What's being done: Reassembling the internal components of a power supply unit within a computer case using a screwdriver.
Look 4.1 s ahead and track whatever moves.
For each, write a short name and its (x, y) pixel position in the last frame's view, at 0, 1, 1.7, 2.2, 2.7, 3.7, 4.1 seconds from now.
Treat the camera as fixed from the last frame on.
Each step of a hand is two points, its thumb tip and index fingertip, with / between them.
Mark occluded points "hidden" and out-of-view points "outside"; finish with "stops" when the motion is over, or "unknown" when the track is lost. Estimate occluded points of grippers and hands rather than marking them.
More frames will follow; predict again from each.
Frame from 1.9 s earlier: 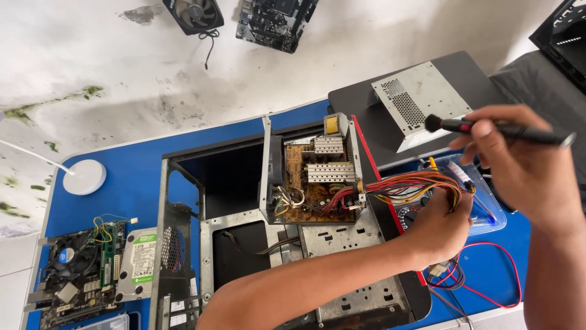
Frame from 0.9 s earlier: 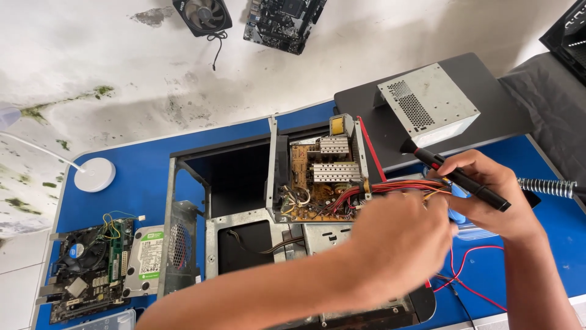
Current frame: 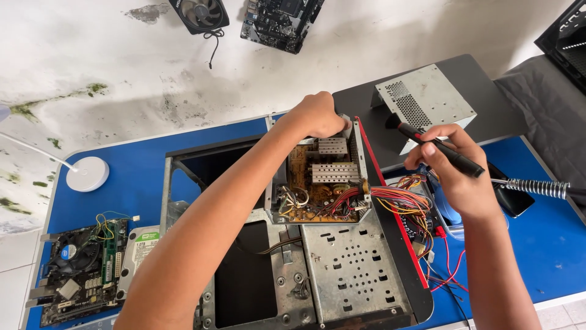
black cleaning brush: (436, 147) (381, 114) (364, 110) (370, 107) (362, 121) (363, 148) (368, 125)
small gray transformer with yellow tape: (344, 125) (313, 115) (313, 116) (317, 120) (317, 122) (317, 116) (315, 117)
left hand: (345, 125)/(328, 123) (309, 104)/(331, 98) (320, 135)/(319, 101) (324, 141)/(328, 106) (323, 141)/(329, 104) (323, 135)/(323, 98) (326, 136)/(323, 102)
right hand: (427, 144)/(424, 143) (359, 116)/(359, 105) (346, 110)/(347, 103) (351, 105)/(352, 103) (345, 113)/(341, 110) (346, 133)/(338, 128) (353, 121)/(347, 114)

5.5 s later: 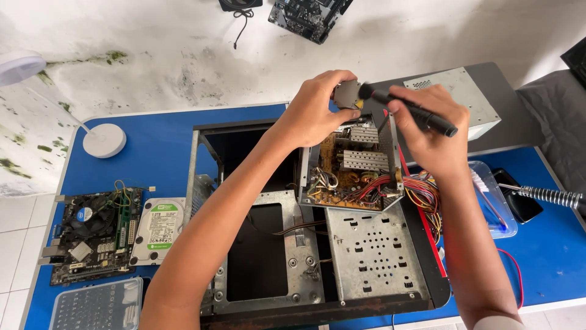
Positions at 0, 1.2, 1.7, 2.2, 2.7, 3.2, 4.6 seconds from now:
black cleaning brush: (408, 109) (411, 103) (410, 113) (402, 119) (399, 118) (400, 113) (388, 110)
small gray transformer with yellow tape: (348, 95) (347, 95) (350, 96) (347, 95) (343, 104) (335, 97) (336, 102)
left hand: (355, 113)/(354, 78) (353, 116)/(356, 80) (355, 116)/(354, 81) (354, 93)/(365, 80) (353, 121)/(352, 95) (340, 111)/(353, 93) (341, 115)/(360, 79)
right hand: (392, 100)/(392, 92) (396, 95)/(393, 90) (393, 102)/(388, 99) (387, 109)/(379, 107) (380, 108)/(377, 101) (388, 106)/(384, 98) (372, 107)/(370, 97)

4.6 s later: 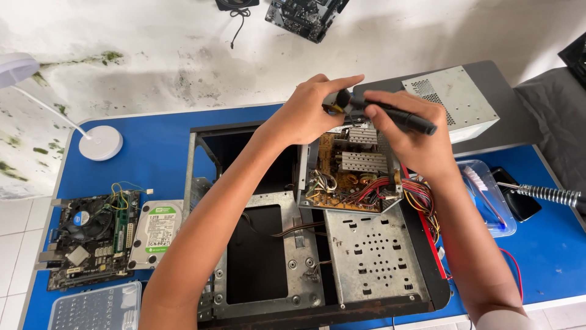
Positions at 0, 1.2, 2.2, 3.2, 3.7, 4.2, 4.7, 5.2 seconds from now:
black cleaning brush: (387, 112) (401, 116) (396, 117) (398, 109) (399, 105) (398, 116) (401, 121) (404, 114)
left hand: (340, 117)/(359, 80) (345, 122)/(353, 89) (364, 124)/(347, 95) (362, 125)/(348, 95) (361, 124)/(348, 96) (360, 126)/(347, 95) (356, 131)/(344, 98) (351, 130)/(346, 99)
right hand: (371, 109)/(369, 99) (387, 103)/(378, 101) (378, 119)/(371, 106) (378, 103)/(376, 95) (383, 98)/(378, 88) (376, 108)/(371, 101) (380, 116)/(375, 109) (384, 110)/(382, 103)

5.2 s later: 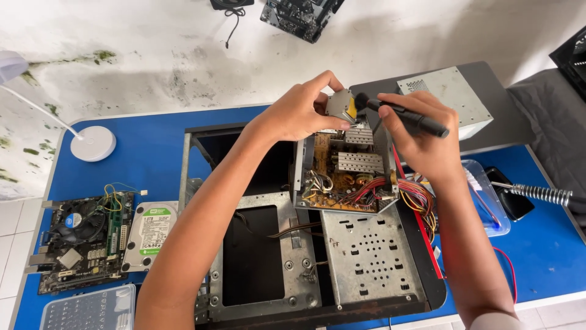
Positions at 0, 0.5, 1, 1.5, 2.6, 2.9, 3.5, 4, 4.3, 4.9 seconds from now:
black cleaning brush: (401, 114) (409, 118) (407, 122) (406, 111) (399, 115) (386, 115) (375, 115) (365, 115) (366, 118) (363, 119)
small gray transformer with yellow tape: (342, 106) (345, 106) (345, 109) (348, 110) (334, 98) (329, 99) (332, 106) (326, 103) stops
left hand: (348, 130)/(343, 99) (348, 129)/(345, 99) (349, 130)/(347, 101) (350, 133)/(348, 103) (345, 114)/(354, 96) (332, 116)/(349, 94) (327, 89)/(343, 87) (316, 86)/(332, 94) stops
right hand: (381, 110)/(379, 103) (387, 111)/(379, 109) (384, 112)/(378, 107) (387, 107)/(381, 104) (383, 107)/(376, 99) (367, 107)/(363, 100) (361, 107)/(358, 96) (350, 111)/(346, 100) (348, 116)/(343, 107) (348, 116)/(341, 105)

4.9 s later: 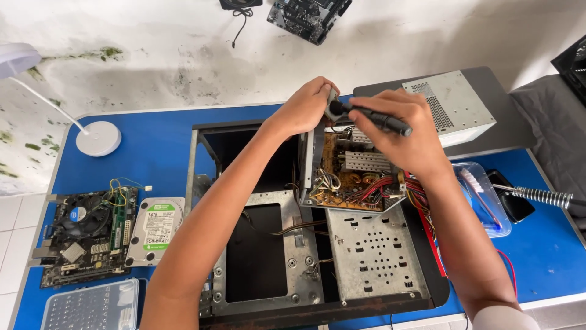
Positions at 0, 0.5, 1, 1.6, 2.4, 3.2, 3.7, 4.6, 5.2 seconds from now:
black cleaning brush: (370, 116) (374, 117) (385, 109) (376, 113) (380, 106) (384, 106) (387, 109) (382, 136) (375, 144)
small gray transformer with yellow tape: (332, 105) (332, 109) (331, 109) (330, 110) (330, 102) (330, 102) (337, 110) (340, 116) (334, 115)
left hand: (322, 85)/(335, 94) (322, 88)/(334, 98) (325, 90)/(337, 100) (331, 107)/(331, 90) (332, 118)/(339, 73) (341, 120)/(337, 74) (342, 131)/(336, 108) (343, 106)/(335, 95) (345, 116)/(344, 111)
right hand: (355, 114)/(349, 103) (357, 120)/(349, 109) (364, 111)/(360, 102) (359, 113)/(355, 104) (361, 100)/(360, 94) (367, 96)/(366, 98) (369, 96)/(370, 99) (373, 121)/(375, 129) (370, 142)/(374, 140)

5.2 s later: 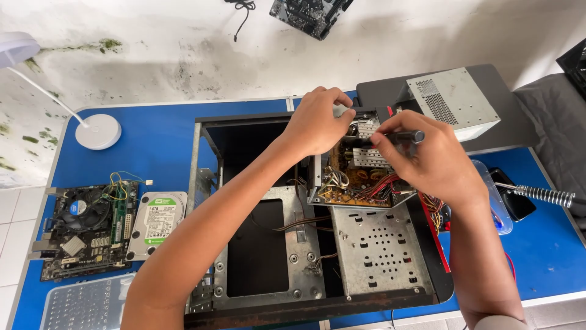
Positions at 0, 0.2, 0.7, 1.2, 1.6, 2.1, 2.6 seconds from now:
left hand: (352, 111)/(350, 107) (346, 112)/(347, 100) (337, 114)/(333, 107) (336, 118)/(340, 128) (337, 114)/(342, 125) (337, 114)/(340, 136) (339, 114)/(344, 127)
right hand: (378, 138)/(382, 136) (382, 137)/(388, 136) (371, 133)/(376, 133) (362, 136)/(364, 136) (374, 127)/(377, 133) (369, 126)/(371, 135) (366, 124)/(368, 134)

